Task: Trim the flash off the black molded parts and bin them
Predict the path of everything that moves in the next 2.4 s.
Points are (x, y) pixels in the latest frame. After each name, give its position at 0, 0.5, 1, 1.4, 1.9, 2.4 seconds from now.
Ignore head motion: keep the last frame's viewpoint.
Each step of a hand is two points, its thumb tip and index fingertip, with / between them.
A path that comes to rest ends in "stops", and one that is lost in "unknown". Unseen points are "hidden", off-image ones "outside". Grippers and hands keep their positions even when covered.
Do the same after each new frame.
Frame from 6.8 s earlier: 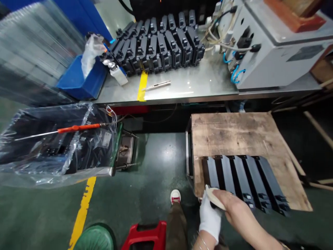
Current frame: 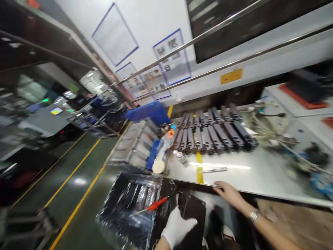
black molded part: hidden (153, 217) (149, 208) (146, 211) (149, 208) (152, 215)
slim trimming knife: (214, 170) (198, 176) (154, 203) (160, 220) (162, 202) (164, 186)
right hand: (211, 188)/(213, 185) (197, 178)/(198, 183) (160, 202)/(156, 201) (160, 214)/(164, 222) unknown

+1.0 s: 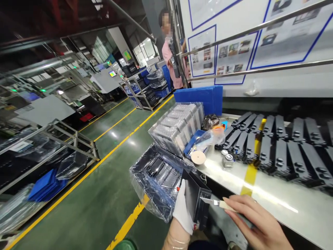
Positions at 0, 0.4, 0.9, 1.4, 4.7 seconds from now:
black molded part: (197, 197) (193, 199) (196, 197) (205, 209) hidden
slim trimming knife: (224, 205) (241, 233) (244, 213) (248, 195) hidden
left hand: (185, 177)/(201, 177) (179, 177)/(191, 179) (178, 176)/(187, 175) (189, 190)/(202, 189) unknown
right hand: (232, 208)/(226, 203) (249, 229)/(242, 236) unknown

